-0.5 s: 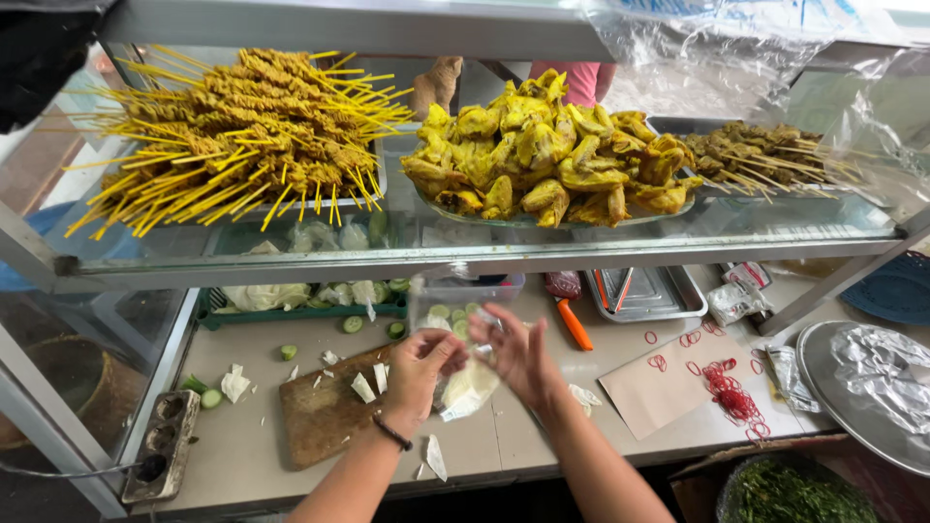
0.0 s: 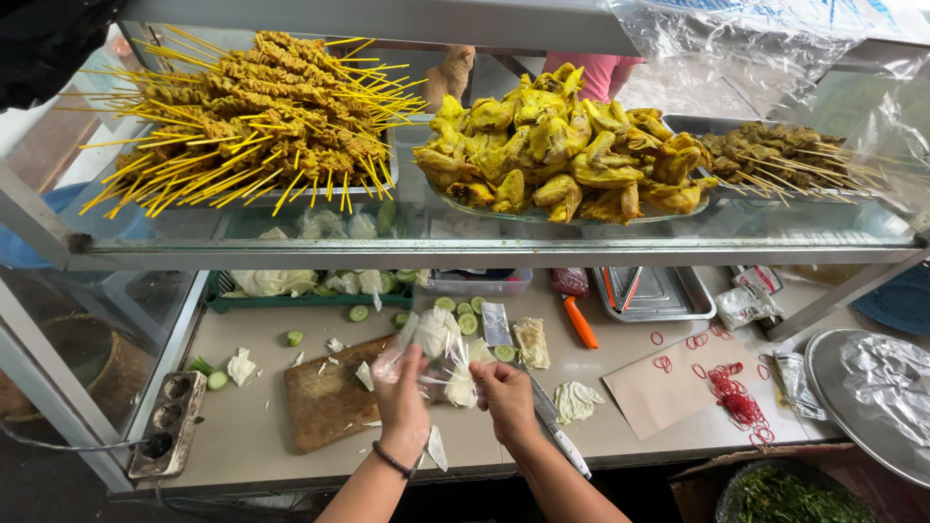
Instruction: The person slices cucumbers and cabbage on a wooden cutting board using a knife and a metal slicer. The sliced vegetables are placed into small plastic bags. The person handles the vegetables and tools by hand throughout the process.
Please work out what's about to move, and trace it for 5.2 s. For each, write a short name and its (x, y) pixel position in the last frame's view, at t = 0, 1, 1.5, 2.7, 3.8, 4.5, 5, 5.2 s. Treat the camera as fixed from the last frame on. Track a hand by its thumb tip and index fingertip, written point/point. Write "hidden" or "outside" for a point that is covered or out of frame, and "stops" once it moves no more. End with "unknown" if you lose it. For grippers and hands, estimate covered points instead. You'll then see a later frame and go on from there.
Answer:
small clear plastic bag: (430, 359) (399, 413) (394, 410) (443, 375) (455, 354) (466, 374) (455, 438) (446, 471)
cut cabbage piece: hidden (404, 368) (392, 393) hidden hidden hidden hidden hidden
cucumber slice: (468, 324) (468, 324) (468, 324) (495, 326) (473, 319) hidden hidden hidden
cucumber slice: (504, 352) (504, 352) (504, 352) (504, 352) (486, 324) hidden hidden hidden
left hand: (412, 353)/(396, 353) (386, 423)/(393, 422) (387, 413)/(384, 393) (443, 369)/(444, 360) (458, 355)/(466, 340) (462, 360)/(466, 342) (488, 404)/(485, 414) (485, 448)/(494, 438)
right hand: (473, 365)/(478, 380) (405, 397)/(394, 369) (403, 381)/(402, 379) (494, 335)/(497, 318) (486, 340)/(500, 322) (463, 384)/(473, 353) (489, 359)/(491, 348) (465, 487)/(431, 431)

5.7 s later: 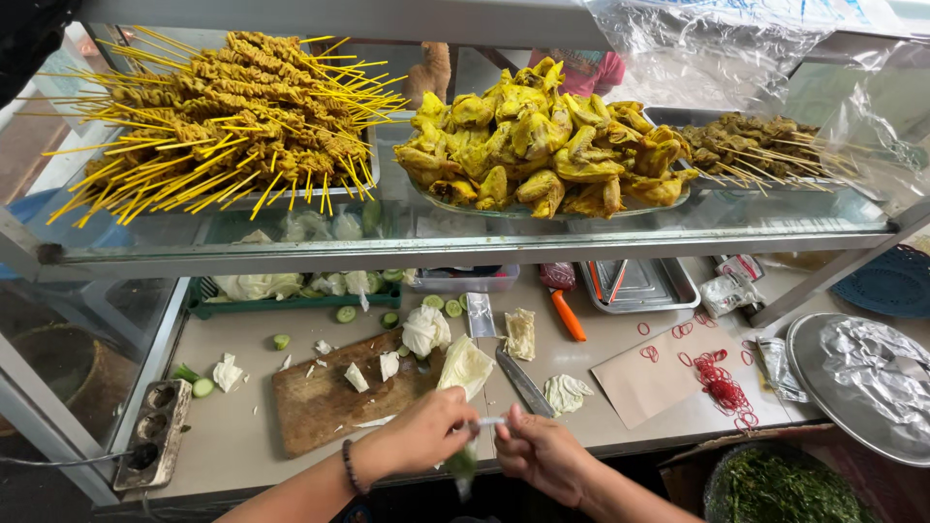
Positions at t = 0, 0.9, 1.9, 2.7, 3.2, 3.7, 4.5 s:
small clear plastic bag: (464, 459) (490, 434) (462, 462) hidden hidden hidden hidden
small clear plastic bag: hidden hidden hidden (477, 314) (473, 328) (534, 349) (478, 375)
left hand: (474, 439)/(474, 435) (493, 406)/(499, 400) (462, 436)/(461, 430) (359, 293)/(361, 299) (487, 344)/(487, 318) (491, 352)/(500, 327) (468, 368)/(461, 366)
right hand: (513, 410)/(503, 436) (505, 415)/(510, 409) (469, 429)/(473, 425) (477, 335)/(473, 338) (481, 322)/(483, 321) (569, 317)/(566, 331) (459, 384)/(484, 387)

